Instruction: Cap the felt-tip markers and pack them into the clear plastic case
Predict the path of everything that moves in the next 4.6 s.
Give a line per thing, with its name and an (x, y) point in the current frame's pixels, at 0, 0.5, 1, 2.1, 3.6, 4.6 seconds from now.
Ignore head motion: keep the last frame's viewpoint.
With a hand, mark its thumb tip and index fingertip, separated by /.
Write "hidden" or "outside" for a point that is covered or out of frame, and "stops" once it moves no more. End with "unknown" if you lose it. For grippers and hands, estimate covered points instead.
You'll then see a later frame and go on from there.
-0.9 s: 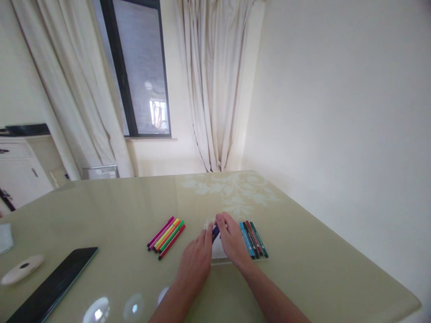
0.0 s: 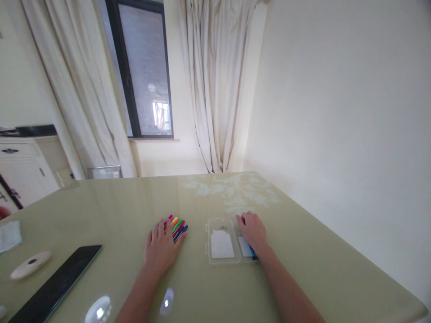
clear plastic case: (234, 240) (234, 240) (236, 241) (235, 241) (233, 241) (246, 238)
magenta marker: (166, 221) (158, 228) stops
pink marker: (168, 223) (160, 230) stops
yellow marker: (173, 222) (164, 231) stops
orange marker: (174, 224) (165, 233) stops
light green marker: (176, 226) (169, 234) (169, 234) (169, 234) (169, 234) hidden
red marker: (178, 229) (171, 237) (171, 237) (171, 237) (171, 237) hidden
dark blue marker: (179, 232) (168, 244) (168, 244) (168, 244) (168, 244) hidden
dark purple marker: (181, 234) (172, 244) (172, 244) (172, 244) (172, 244) hidden
light blue marker: (252, 252) (252, 252) (252, 247) (190, 230) (174, 245) hidden
black marker: hidden hidden (258, 251) (196, 233) (178, 246) hidden
brown marker: (258, 243) (258, 243) (258, 243) hidden (231, 238) (192, 234)
dark green marker: (262, 243) (262, 243) (262, 243) hidden (235, 242) (194, 239)
left hand: (181, 234)/(168, 221) (223, 261)/(221, 236) (225, 265)/(223, 242) (186, 240)/(190, 235) (228, 258)/(222, 233) (198, 237)/(186, 222)
right hand: (238, 216)/(241, 224) (237, 217)/(240, 223) (237, 211)/(247, 225) (247, 213)/(249, 223) (238, 206)/(242, 221) (243, 224)/(237, 218)

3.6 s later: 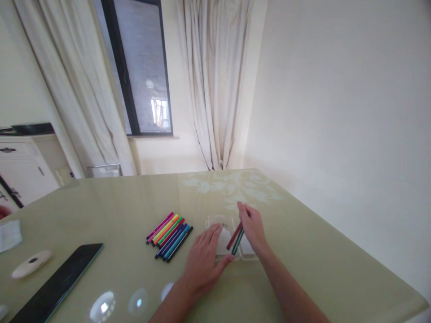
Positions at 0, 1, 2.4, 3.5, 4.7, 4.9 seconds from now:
clear plastic case: (235, 238) (248, 235) (258, 232) (259, 231) (262, 230) (264, 232)
magenta marker: (160, 226) (160, 226) (166, 217) (162, 220) (158, 222) (157, 221)
pink marker: (161, 228) (161, 228) (167, 218) (164, 222) (158, 223) (158, 222)
yellow marker: (165, 229) (165, 229) (170, 220) (166, 224) (160, 226) (159, 225)
orange marker: (167, 231) (167, 231) (172, 223) (167, 226) (161, 228) (161, 228)
dark blue marker: (171, 241) hidden (175, 232) (178, 229) hidden hidden
dark purple marker: (173, 243) hidden (176, 235) (180, 232) hidden hidden
light blue marker: (176, 243) hidden (177, 239) (182, 233) hidden hidden
black marker: (180, 244) hidden (178, 243) (184, 235) hidden hidden
brown marker: (234, 236) (194, 231) (178, 246) (187, 236) hidden hidden
dark green marker: (238, 240) (196, 236) (179, 250) (188, 239) (183, 236) (183, 235)
left hand: (230, 255)/(224, 230) (199, 235)/(187, 220) (160, 215)/(154, 212) (167, 224)/(156, 224) (188, 233)/(175, 218) (187, 233)/(176, 216)
right hand: (239, 203)/(243, 219) (244, 221)/(239, 215) (254, 218)/(248, 213) (256, 217)/(250, 213) (226, 228)/(225, 216) (233, 224)/(231, 215)

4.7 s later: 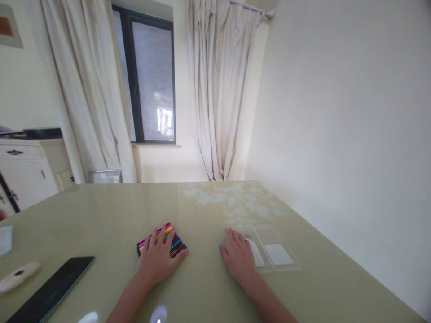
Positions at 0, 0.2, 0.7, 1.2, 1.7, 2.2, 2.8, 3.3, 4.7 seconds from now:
clear plastic case: (263, 249) (265, 251) (283, 253) stops
black marker: hidden hidden hidden (163, 258) (163, 258) (163, 258) (163, 258) hidden (175, 247)
brown marker: hidden hidden hidden (165, 261) (165, 261) (165, 261) (165, 261) (181, 254) (197, 273)
dark green marker: (179, 250) (178, 250) (182, 249) (197, 255) (200, 252) (200, 257) (203, 273) (199, 277) (199, 277)
dark green marker cap: hidden hidden hidden hidden hidden (230, 226) (225, 234) hidden (225, 234)
left hand: (184, 248)/(172, 230) (183, 248)/(173, 228) (182, 257)/(179, 256) (195, 258)/(199, 258) (199, 253)/(203, 255) (196, 258)/(202, 255) (204, 276)/(206, 273) (183, 254)/(182, 257) (182, 250)/(182, 253)
right hand: (224, 244)/(224, 231) (232, 240)/(230, 230) (252, 237)/(244, 228) (205, 256)/(197, 255) (205, 247)/(204, 250) (232, 228)/(231, 227) (230, 236)/(225, 232) (214, 242)/(210, 240) (226, 237)/(221, 236)

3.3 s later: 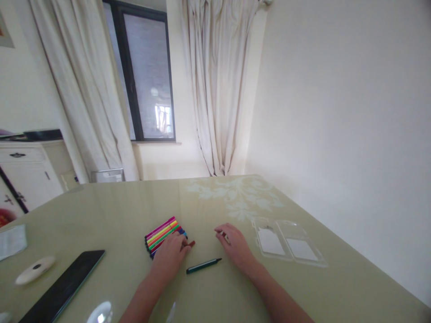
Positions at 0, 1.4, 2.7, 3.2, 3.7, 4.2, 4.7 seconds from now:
dark purple marker: (161, 248) (161, 248) (161, 248) (161, 248) (161, 248) (177, 237) (204, 241)
light blue marker: (169, 248) (169, 248) (169, 248) (190, 241) (184, 242) (195, 256) (195, 256)
black marker: hidden (181, 240) (199, 258) stops
brown marker: (187, 247) (202, 263) stops
light blue marker cap: hidden hidden hidden hidden (241, 219) (230, 237) (230, 236)
left hand: (189, 247)/(188, 249) (187, 243)/(187, 246) (200, 247)/(201, 253) (192, 242)/(192, 244) (190, 239)/(189, 242) (183, 237)/(183, 240) (198, 243)/(199, 245)
right hand: (218, 235)/(213, 232) (229, 230)/(224, 228) (229, 233)/(226, 234) (213, 238)/(211, 233) (240, 218)/(239, 220) (230, 235)/(230, 237) (211, 238)/(208, 236)

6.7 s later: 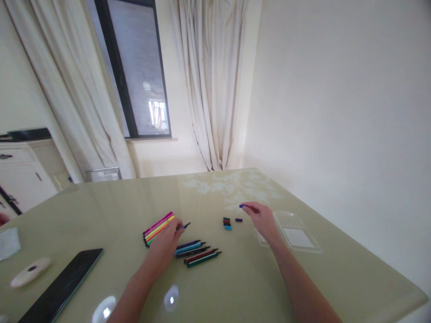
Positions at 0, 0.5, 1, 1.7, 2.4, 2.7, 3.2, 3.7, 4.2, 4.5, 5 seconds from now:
light green marker: (156, 237) (156, 237) (156, 237) (156, 237) (156, 237) (156, 237) (156, 237) (168, 228) (170, 232) (172, 232) (175, 234)
red marker: (154, 241) (154, 241) (154, 241) (171, 232) (195, 232) (197, 235) (186, 239) (184, 247) stops
dark blue marker: (181, 230) (187, 243) (193, 245) stops
dark blue marker cap: (242, 205) (239, 224) (234, 224) stops
red marker cap: hidden hidden hidden hidden hidden (223, 222) (236, 225) (235, 226) (236, 225) (234, 224) hidden
left hand: (185, 230)/(184, 231) (186, 237)/(185, 241) (194, 242)/(194, 244) (170, 232)/(169, 233) (195, 231)/(196, 234) (196, 232)/(197, 234) (188, 236)/(188, 241) (163, 230)/(164, 231) (165, 231)/(165, 234) (169, 232)/(169, 233) (172, 234)/(173, 235)
right hand: (241, 209)/(237, 209) (242, 223)/(240, 223) (237, 223)/(234, 223) (235, 222)/(233, 221) (220, 223)/(218, 219) (225, 219)/(222, 222) (236, 226)/(234, 225) (237, 226)/(237, 227) (235, 225)/(234, 226) (232, 226)/(231, 226) (228, 227)/(226, 230)

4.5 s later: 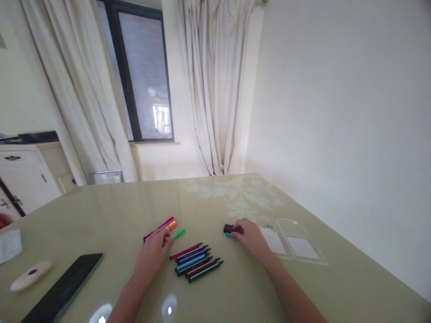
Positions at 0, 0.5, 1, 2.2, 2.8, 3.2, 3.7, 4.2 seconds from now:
orange marker: (170, 228) (170, 228) (170, 228) (170, 228) (164, 234) (171, 234) (173, 229) (174, 250)
light green marker: (174, 238) (176, 240) (199, 242) (176, 254) stops
orange marker cap: hidden hidden hidden hidden hidden hidden (245, 211) (223, 234)
left hand: (169, 237)/(169, 238) (173, 239)/(174, 240) (202, 243)/(207, 242) (186, 247)/(183, 252) (161, 235)/(160, 233) (171, 234)/(173, 236) (178, 230)/(182, 230) (171, 234)/(171, 237)
right hand: (234, 233)/(233, 232) (230, 234)/(228, 236) (209, 238)/(206, 238) (237, 237)/(235, 237) (235, 237)/(232, 228) (223, 230)/(223, 221) (242, 212)/(239, 212) (224, 233)/(221, 233)

